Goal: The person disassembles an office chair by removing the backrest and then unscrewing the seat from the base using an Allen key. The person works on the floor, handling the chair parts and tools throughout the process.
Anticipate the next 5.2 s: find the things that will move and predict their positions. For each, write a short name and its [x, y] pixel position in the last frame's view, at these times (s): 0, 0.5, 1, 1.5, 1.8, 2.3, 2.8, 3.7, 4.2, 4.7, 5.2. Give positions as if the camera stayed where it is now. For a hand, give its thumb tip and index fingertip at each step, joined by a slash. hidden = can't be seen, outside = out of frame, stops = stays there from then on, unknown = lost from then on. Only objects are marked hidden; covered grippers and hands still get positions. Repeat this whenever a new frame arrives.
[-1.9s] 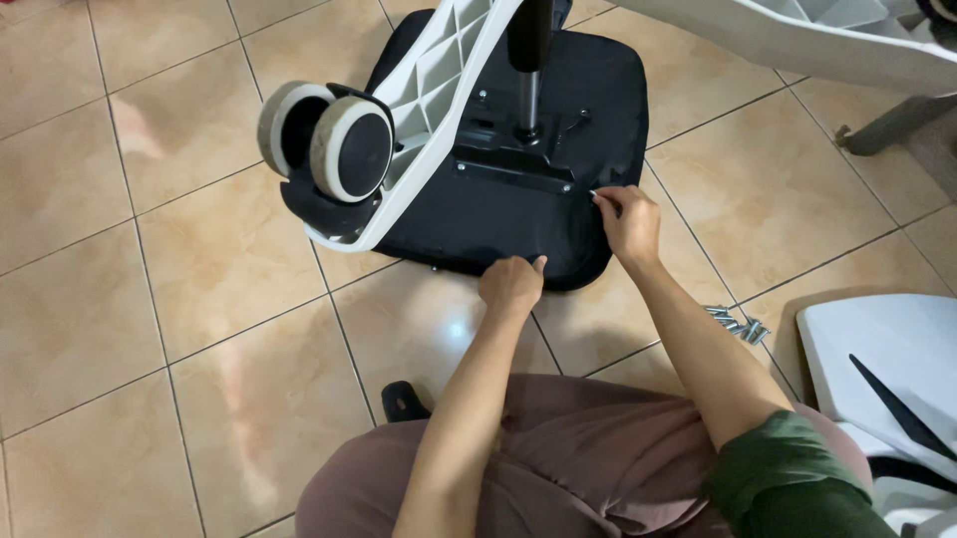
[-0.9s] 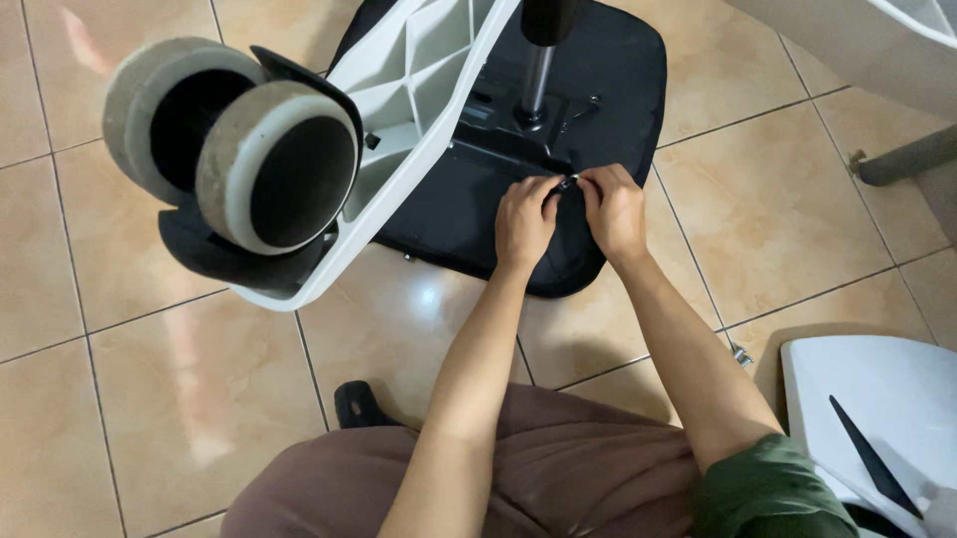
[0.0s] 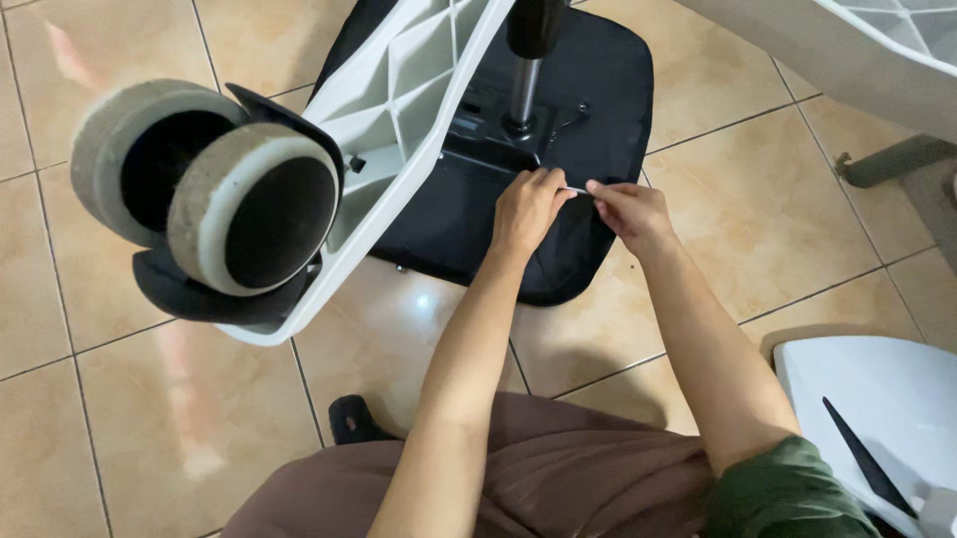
silver Allen key: [577, 190] [600, 189] [547, 138] [553, 175] [542, 184] [560, 195] [556, 166] [558, 176] [548, 171] [540, 195] [536, 188]
left hand: [572, 191]/[558, 186] [578, 185]/[575, 184] [561, 153]/[555, 163] [537, 165]/[542, 156] [529, 190]/[526, 172] [562, 225]/[566, 221] [557, 132]/[569, 130] [584, 227]/[581, 208] [557, 140]/[561, 141] [528, 225]/[533, 202] [607, 212]/[614, 193]
right hand: [589, 183]/[597, 193] [610, 176]/[594, 190] [590, 141]/[587, 147] [560, 196]/[564, 182] [571, 192]/[573, 181] [614, 184]/[600, 168] [622, 190]/[635, 156] [592, 217]/[601, 213] stops

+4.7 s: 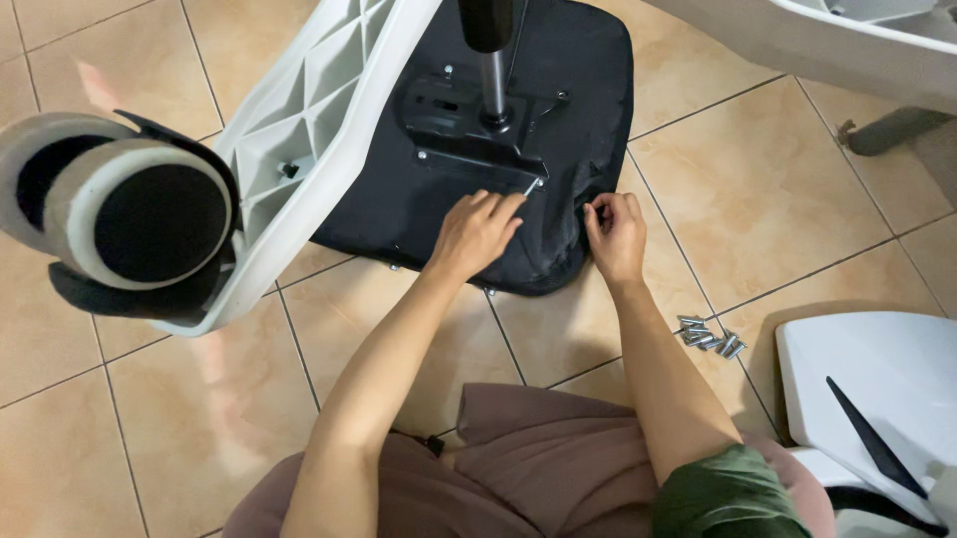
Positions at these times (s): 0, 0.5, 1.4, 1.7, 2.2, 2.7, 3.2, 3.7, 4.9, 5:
silver Allen key: [528, 191] [524, 185] [517, 173] [518, 178] [564, 193] [566, 168] [524, 130] [504, 161] [527, 194] [543, 196]
left hand: [519, 222]/[521, 199] [599, 204]/[604, 184] [514, 220]/[516, 178] [510, 204]/[502, 170] [573, 252]/[588, 204] [489, 246]/[465, 204] [500, 245]/[472, 197] [493, 250]/[471, 207] stops
right hand: [587, 207]/[597, 207] [588, 210]/[598, 205] [585, 212]/[594, 211] [587, 211]/[595, 210] [594, 200]/[601, 199] [579, 162]/[594, 170] [514, 139]/[521, 135] [498, 187]/[516, 145] [497, 230]/[519, 227] [525, 236]/[549, 233]

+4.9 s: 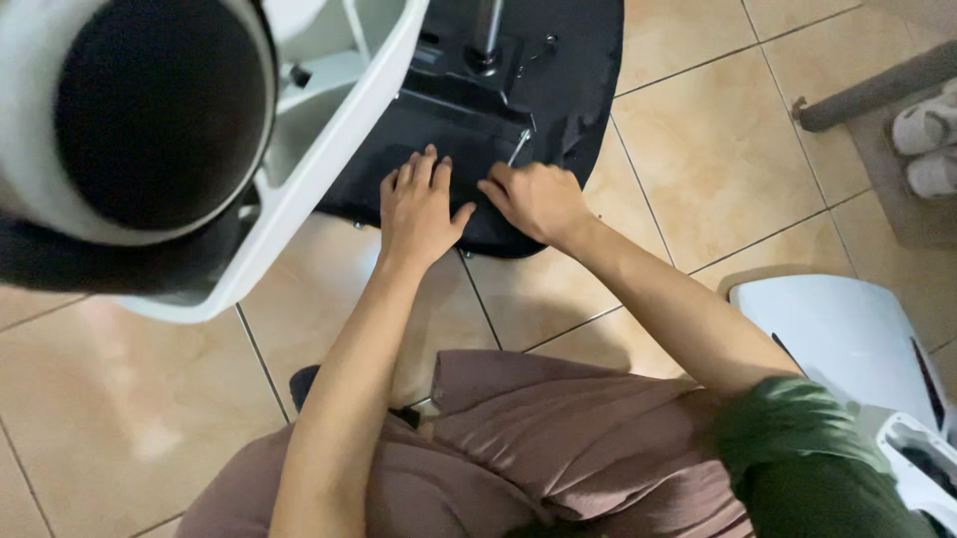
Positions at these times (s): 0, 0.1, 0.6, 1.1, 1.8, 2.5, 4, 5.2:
silver Allen key: [517, 149] [534, 154] [524, 80] [552, 146] [517, 143] [469, 130] [518, 143] [547, 164]
silver screw: [526, 134] [529, 132] [530, 132] [531, 132] [527, 129] hidden [522, 131] [579, 179]
left hand: [470, 205]/[445, 157] [471, 205]/[447, 158] [481, 207]/[461, 160] [468, 203]/[445, 155] [469, 202]/[445, 154] [465, 203]/[440, 155] [464, 203]/[440, 154] [498, 201]/[475, 143]
right hand: [483, 186]/[503, 185] [512, 195]/[535, 194] [526, 87]/[539, 103] [552, 173]/[570, 182] [486, 170]/[503, 177] [475, 122]/[493, 131] [496, 180]/[508, 174] [578, 190]/[584, 177]

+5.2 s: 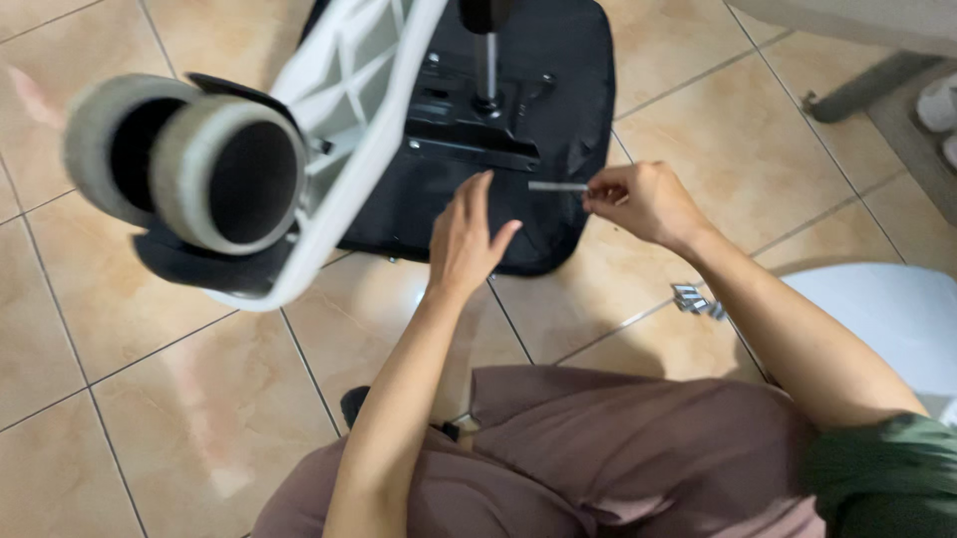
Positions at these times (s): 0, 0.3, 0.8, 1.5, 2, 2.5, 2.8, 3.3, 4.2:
office chair seat with white wheeled base: [487, 105] [487, 105] [487, 105] [487, 105] [474, 104] [481, 94] [479, 74] [479, 62] [469, 74]
silver Allen key: [558, 187] [653, 273] [647, 286] [551, 232] [511, 256] [608, 155] [580, 173] [521, 213] [540, 164]
silver screw: [589, 196] [685, 277] [729, 288] hidden hidden hidden hidden hidden hidden
left hand: [517, 226]/[490, 178] [634, 280]/[626, 278] [637, 300]/[625, 304] [446, 193]/[425, 193] [339, 193]/[314, 200] [480, 255]/[446, 295] [613, 284]/[629, 308] [352, 135]/[287, 128] [452, 226]/[430, 198]
right hand: [590, 206]/[594, 194] [679, 290]/[674, 280] [731, 283]/[736, 290] [535, 216]/[527, 239] [495, 244]/[503, 270] [581, 159]/[596, 167] [577, 159]/[605, 140] [506, 235]/[529, 198] [544, 169]/[548, 162]

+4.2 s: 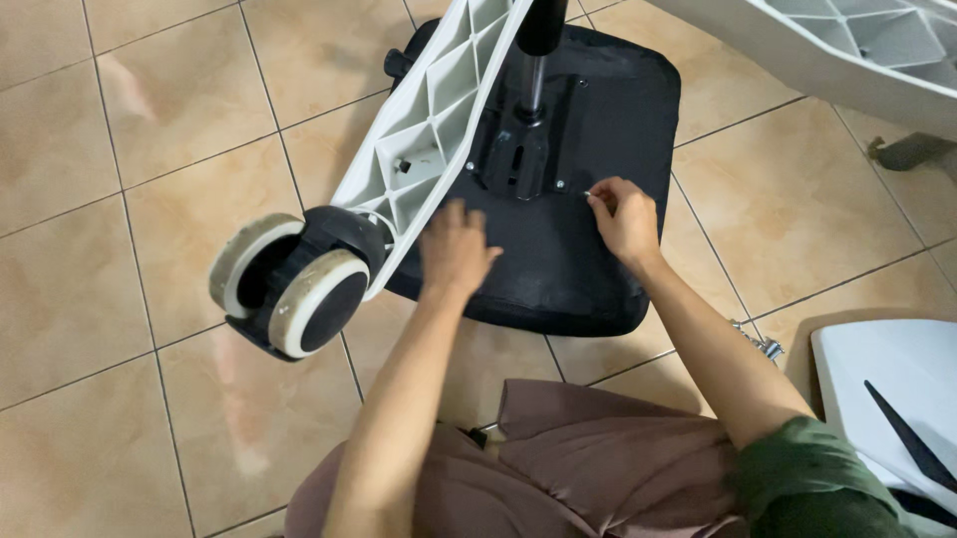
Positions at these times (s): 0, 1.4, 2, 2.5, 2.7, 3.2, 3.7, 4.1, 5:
silver Allen key: [589, 194] [566, 172] [562, 173] [561, 174] [560, 171] [582, 189] hidden hidden [549, 202]
left hand: [499, 248]/[480, 220] [576, 235]/[546, 191] [577, 234]/[545, 192] [576, 235]/[545, 192] [576, 234]/[545, 192] [571, 220]/[543, 183] [588, 207]/[577, 198] [577, 147]/[567, 142] [577, 255]/[574, 246]
right hand: [593, 199]/[597, 193] [570, 173]/[569, 168] [568, 171]/[566, 170] [563, 175]/[569, 174] [560, 172]/[567, 169] [619, 173]/[622, 168] [613, 193]/[610, 201] [612, 199]/[610, 206] [606, 204]/[608, 207]

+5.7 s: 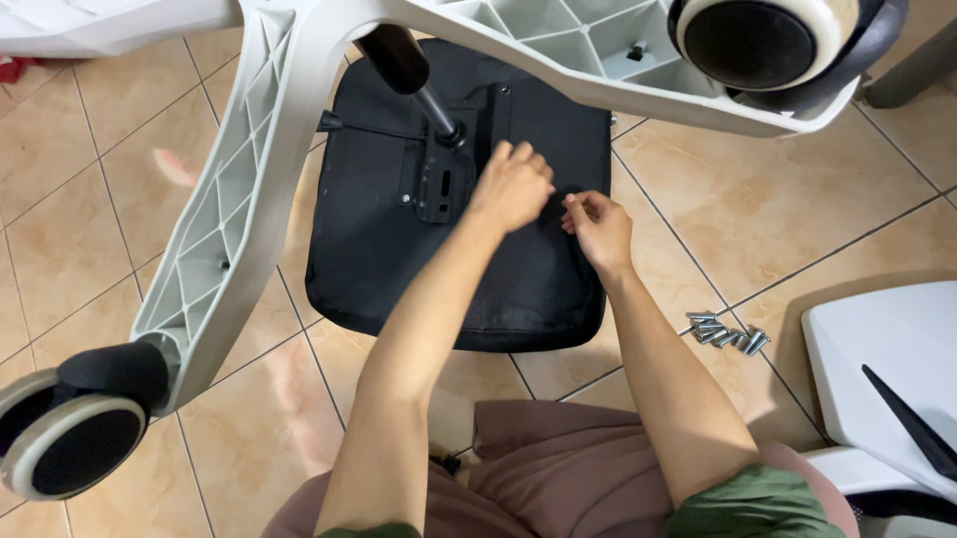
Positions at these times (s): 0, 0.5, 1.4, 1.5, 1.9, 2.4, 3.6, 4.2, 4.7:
silver Allen key: [476, 212] [472, 208] [485, 191] [477, 193] [510, 212] [488, 189] [532, 183] [475, 213] [493, 212]
left hand: [549, 188]/[540, 180] [458, 231]/[450, 221] [487, 183]/[469, 166] [472, 210]/[457, 188] [539, 266]/[540, 220] [489, 173]/[479, 155] [544, 227]/[534, 189] [483, 266]/[455, 223] [550, 199]/[523, 160]

